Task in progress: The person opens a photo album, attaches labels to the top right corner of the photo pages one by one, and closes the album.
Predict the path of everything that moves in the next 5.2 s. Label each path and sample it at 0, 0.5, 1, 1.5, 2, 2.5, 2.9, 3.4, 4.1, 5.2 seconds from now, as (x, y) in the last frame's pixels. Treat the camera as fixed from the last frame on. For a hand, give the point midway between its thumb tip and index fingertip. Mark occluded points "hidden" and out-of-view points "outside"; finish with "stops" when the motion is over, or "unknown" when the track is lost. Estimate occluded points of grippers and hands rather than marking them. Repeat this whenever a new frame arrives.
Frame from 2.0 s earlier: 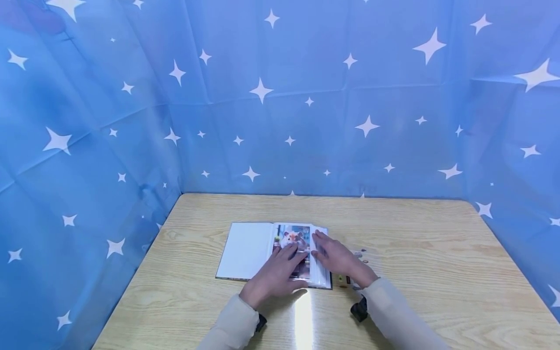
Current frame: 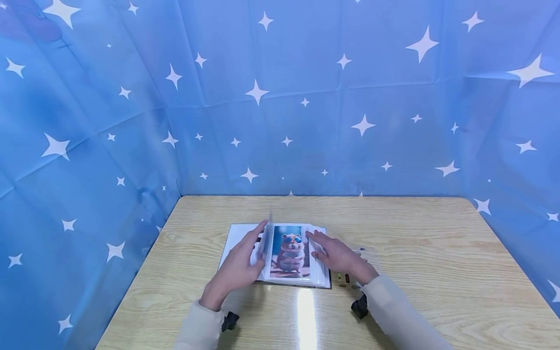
left hand: (271, 240) (249, 236) (239, 237) (235, 242) (233, 248) (233, 251) (234, 251) (234, 252) (235, 246) (246, 242)
right hand: (316, 243) (316, 246) (316, 246) (316, 246) (316, 246) (316, 246) (322, 246) (343, 246) (355, 251) (357, 254)

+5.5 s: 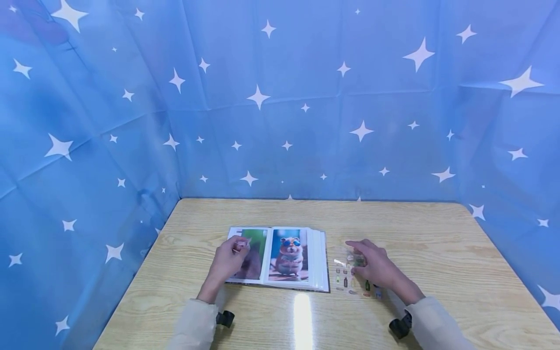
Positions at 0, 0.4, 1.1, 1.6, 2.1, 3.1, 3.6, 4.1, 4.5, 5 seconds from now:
clear sticker sheet: (356, 274) (356, 276) (354, 274) (353, 269) (348, 268) (331, 271) (326, 273) (326, 276) stops
left hand: (255, 245) (266, 244) (296, 248) (315, 247) (330, 242) (329, 243) (329, 243) (330, 246) stops
right hand: (356, 255) (358, 254) (358, 251) (353, 246) (345, 245) (339, 245) (336, 252) stops

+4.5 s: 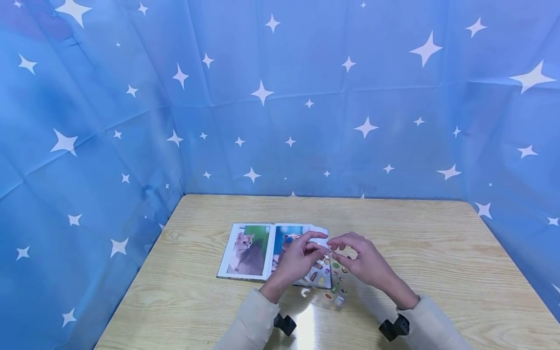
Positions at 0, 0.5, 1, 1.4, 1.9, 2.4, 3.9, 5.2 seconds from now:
clear sticker sheet: (326, 273) (325, 273) (327, 274) (328, 274) (329, 274) (333, 275) (352, 277) (353, 276)

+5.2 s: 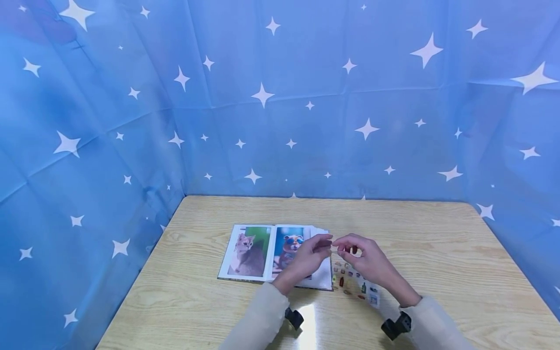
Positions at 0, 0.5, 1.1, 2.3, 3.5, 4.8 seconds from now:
small sticker label: (335, 250) (329, 247) (325, 245) (293, 231) (267, 227) (266, 229)
left hand: (340, 243) (315, 238) (295, 241) (270, 254) (271, 256) unknown
right hand: (344, 251) (336, 247) (331, 245) (299, 232) (272, 225) (272, 229)

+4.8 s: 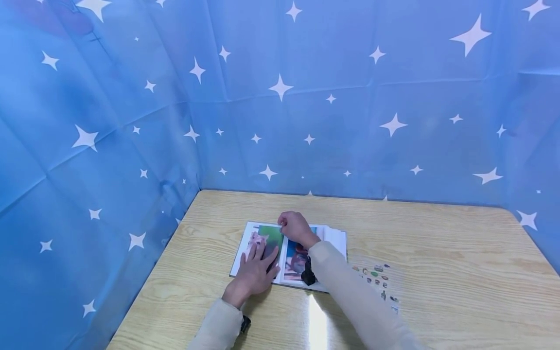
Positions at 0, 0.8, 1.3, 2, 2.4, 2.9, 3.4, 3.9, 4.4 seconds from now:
right hand: (286, 228) (287, 227) (289, 226) (290, 222) (288, 219) (301, 217) (319, 221) (351, 239) (372, 255)

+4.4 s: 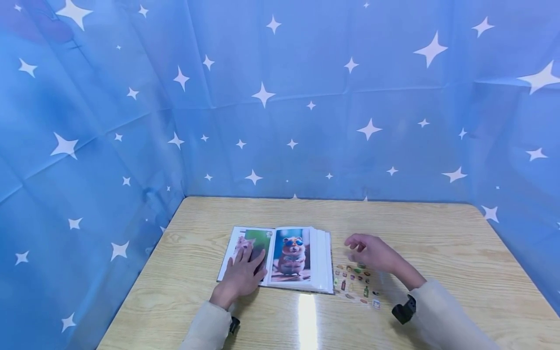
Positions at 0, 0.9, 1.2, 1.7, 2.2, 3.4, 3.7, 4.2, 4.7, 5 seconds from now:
clear sticker sheet: (357, 283) (357, 284) (357, 284) (358, 284) (357, 280) (355, 279) (341, 280) (336, 282) (331, 289) (327, 287)
left hand: (272, 260) (272, 260) (272, 260) (272, 256) (282, 249) (326, 251) (332, 250) (336, 251) (334, 250) (332, 248)
right hand: (354, 252) (357, 262) (358, 262) (359, 259) (366, 255) (352, 253) (341, 254) (336, 252) (339, 253) (343, 255)

